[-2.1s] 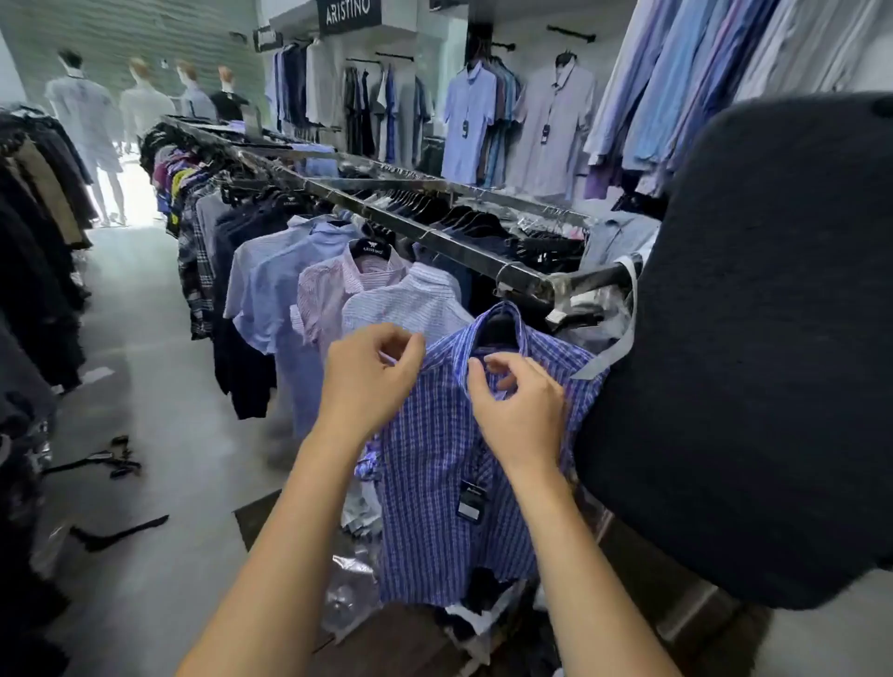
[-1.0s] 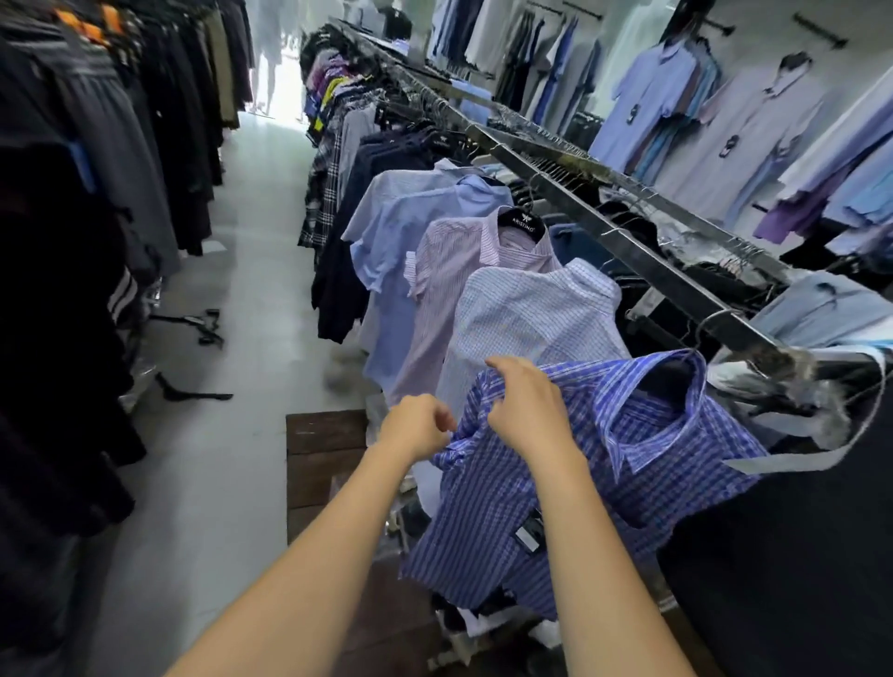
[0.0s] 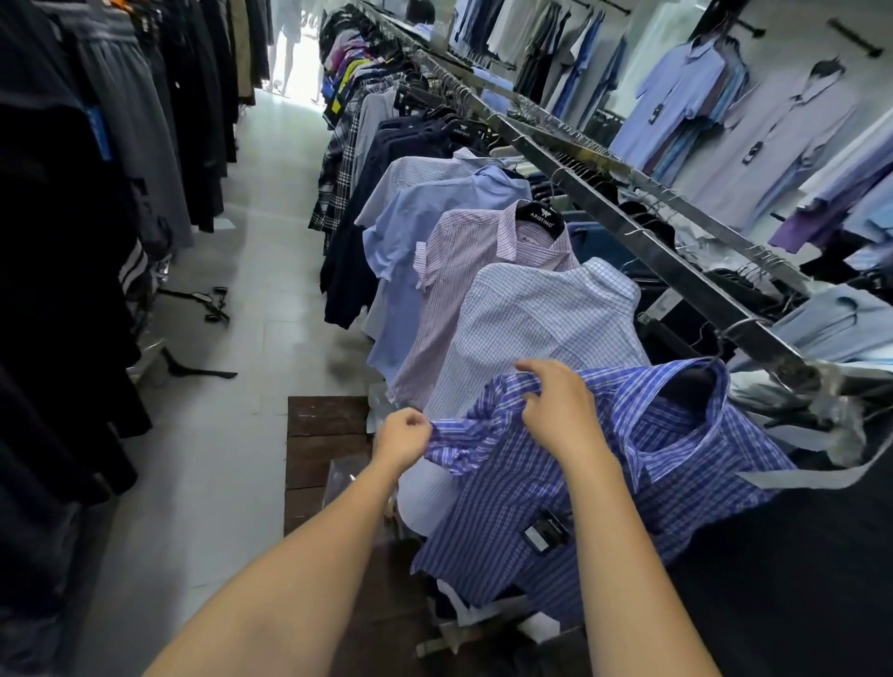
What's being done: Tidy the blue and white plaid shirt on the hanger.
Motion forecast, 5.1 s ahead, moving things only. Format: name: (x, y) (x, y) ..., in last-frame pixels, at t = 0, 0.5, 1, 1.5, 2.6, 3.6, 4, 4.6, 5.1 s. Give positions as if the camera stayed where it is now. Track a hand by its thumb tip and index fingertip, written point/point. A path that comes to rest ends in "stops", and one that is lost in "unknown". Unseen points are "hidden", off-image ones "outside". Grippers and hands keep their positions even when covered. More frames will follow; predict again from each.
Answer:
blue and white plaid shirt on hanger: (614, 489) (608, 490) (592, 485) (566, 486) (610, 486) (623, 489) (626, 496) (613, 491) (633, 506)
left hand: (418, 430)/(423, 435) (410, 389)/(428, 411) (398, 382)/(400, 380) (368, 384)/(371, 378) (632, 382)/(609, 386) (668, 354)/(665, 354) (671, 339)/(653, 361) (670, 341)/(636, 354) (657, 365)/(649, 344)
right hand: (535, 395)/(522, 356) (523, 379)/(514, 349) (526, 380)/(518, 353) (518, 361)/(514, 339) (678, 397)/(675, 395) (722, 393)/(723, 390) (727, 385)/(721, 385) (717, 399)/(695, 392) (702, 432)/(693, 442)

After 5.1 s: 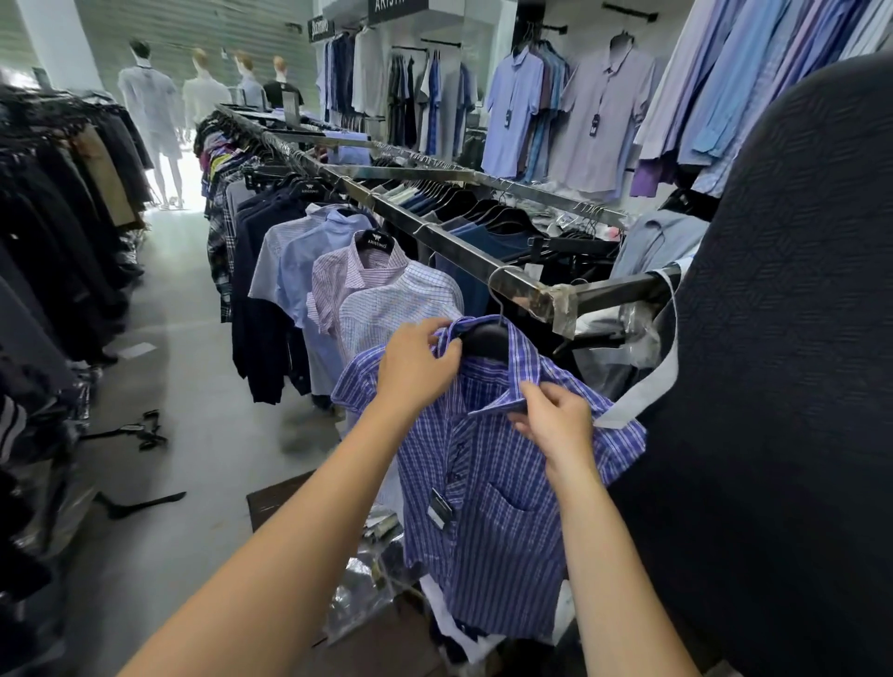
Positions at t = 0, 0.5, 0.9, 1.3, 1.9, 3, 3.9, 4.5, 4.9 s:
left hand: (456, 338)/(452, 322) (454, 320)/(457, 326) (441, 336)/(440, 361) (443, 353)/(444, 367) (448, 396)/(465, 407) (458, 356)/(468, 339) (476, 397)/(412, 340) (494, 397)/(446, 350) (547, 412)/(537, 409)
right hand: (524, 382)/(514, 395) (534, 385)/(526, 386) (531, 381)/(525, 384) (522, 378)/(534, 389) (511, 380)/(537, 399) (548, 373)/(545, 403) (508, 416)/(503, 434) (517, 425)/(525, 455) (642, 434)/(652, 421)

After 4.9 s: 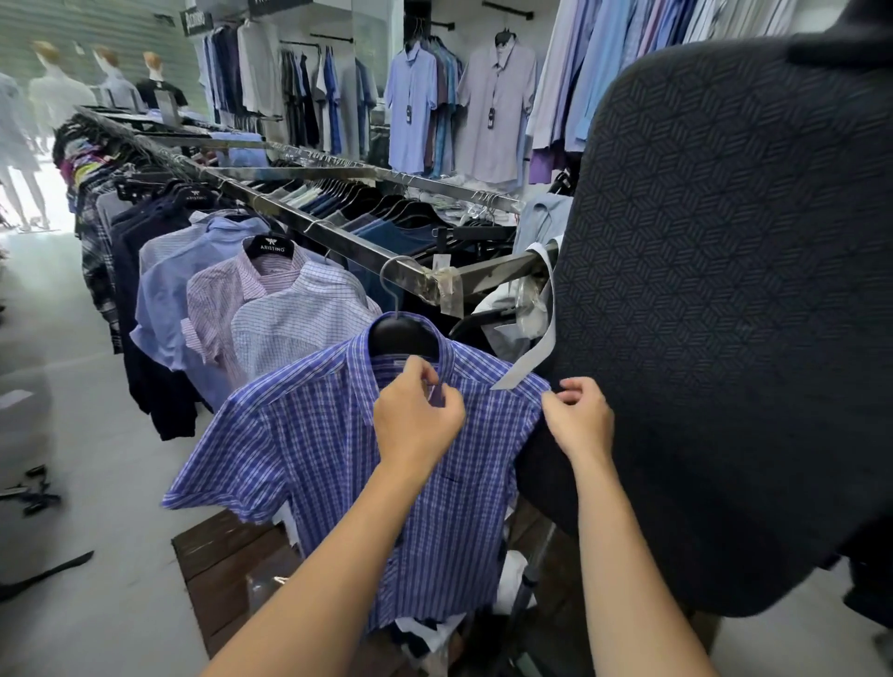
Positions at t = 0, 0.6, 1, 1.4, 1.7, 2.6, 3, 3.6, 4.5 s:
blue and white plaid shirt on hanger: (391, 461) (397, 455) (405, 461) (402, 467) (433, 487) (458, 486) (446, 479) (449, 468) (445, 464)
left hand: (451, 391)/(441, 390) (553, 420)/(570, 396) (549, 432)/(571, 411) (550, 417)/(577, 419) (556, 414)/(584, 415) (566, 393)/(590, 395) (560, 400)/(583, 399) stops
right hand: (543, 399)/(551, 386) (560, 449)/(554, 431) (549, 503)/(542, 492) (525, 505)/(523, 500) (548, 509)/(538, 515) (586, 501)/(590, 489) (623, 510)/(616, 496) (625, 485)/(625, 474) (656, 467)/(654, 452)

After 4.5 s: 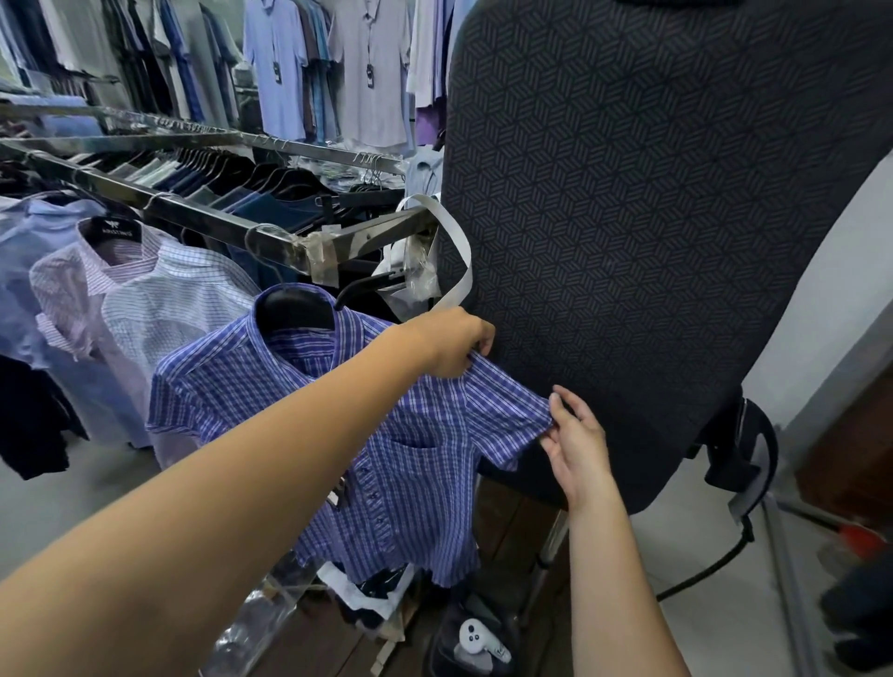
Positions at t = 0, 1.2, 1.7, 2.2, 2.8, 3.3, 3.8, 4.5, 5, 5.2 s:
blue and white plaid shirt on hanger: (356, 440) (334, 444) (318, 452) (323, 448) (323, 450) (323, 449) (319, 450) (318, 455) (313, 450) (305, 452)
left hand: (462, 355)/(480, 352) (470, 367)/(467, 360) (478, 432)/(456, 449) (478, 486)/(476, 487) (480, 485)/(468, 501) (480, 458)/(471, 451) (467, 391)/(471, 381) (487, 380)/(480, 384) (468, 369)/(464, 357) (441, 351)/(437, 351)
right hand: (553, 402)/(551, 389) (556, 439)/(548, 443) (539, 465)/(534, 461) (545, 470)/(538, 471) (551, 458)/(548, 452) (543, 462)/(534, 458) (545, 461)/(537, 457) (527, 443)/(520, 454) (513, 408)/(504, 403) (459, 380)/(451, 378)

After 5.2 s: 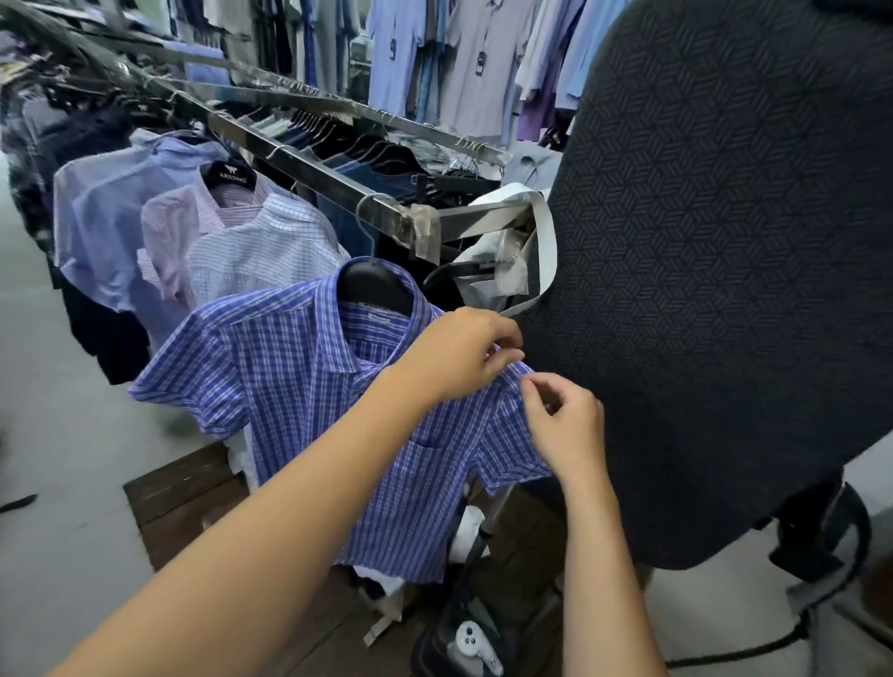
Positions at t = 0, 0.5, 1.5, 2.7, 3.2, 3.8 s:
blue and white plaid shirt on hanger: (366, 419) (368, 417) (340, 418) (353, 442) (342, 417) (338, 416)
left hand: (519, 352)/(513, 351) (325, 306)/(318, 268) (297, 312)/(300, 281) (312, 334)/(343, 325) (343, 343)/(331, 352) (323, 316)/(332, 316)
right hand: (529, 385)/(520, 381) (445, 364)/(463, 327) (392, 321)/(404, 308) (394, 339)/(382, 324) (371, 348)/(374, 344) (350, 297)/(328, 287)

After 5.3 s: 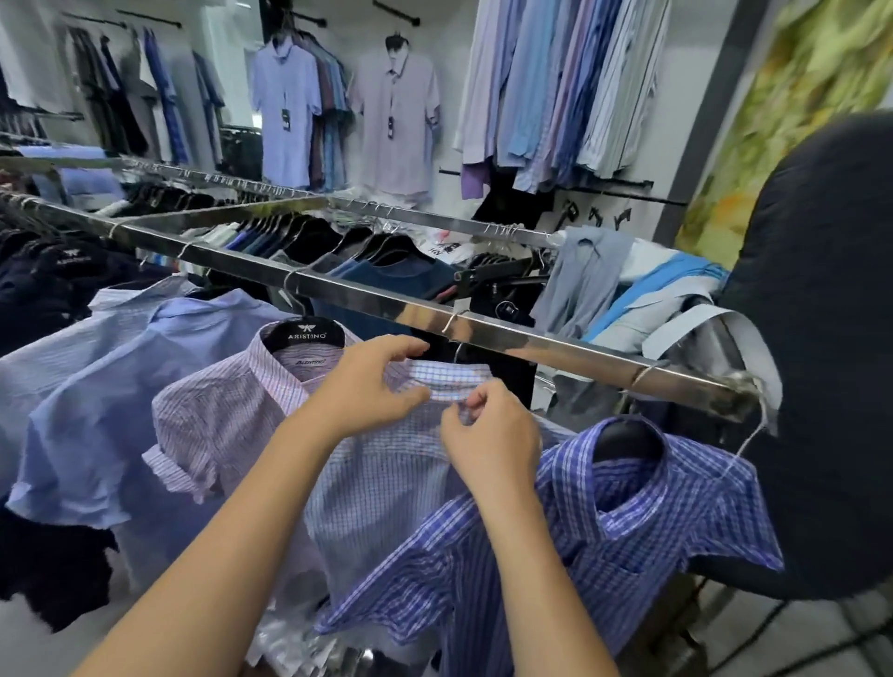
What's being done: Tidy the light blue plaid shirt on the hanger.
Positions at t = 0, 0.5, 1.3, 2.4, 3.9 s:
light blue plaid shirt on hanger: (398, 482) (367, 496) (306, 481) (341, 489) (358, 498)
left hand: (428, 390)/(431, 352) (418, 398)/(419, 385) (399, 399)/(408, 395) (372, 408)/(386, 401) (418, 361)/(423, 350)
right hand: (456, 404)/(468, 407) (489, 442)/(516, 436) (412, 371)/(407, 397) (429, 391)/(428, 379) (454, 373)/(468, 372)

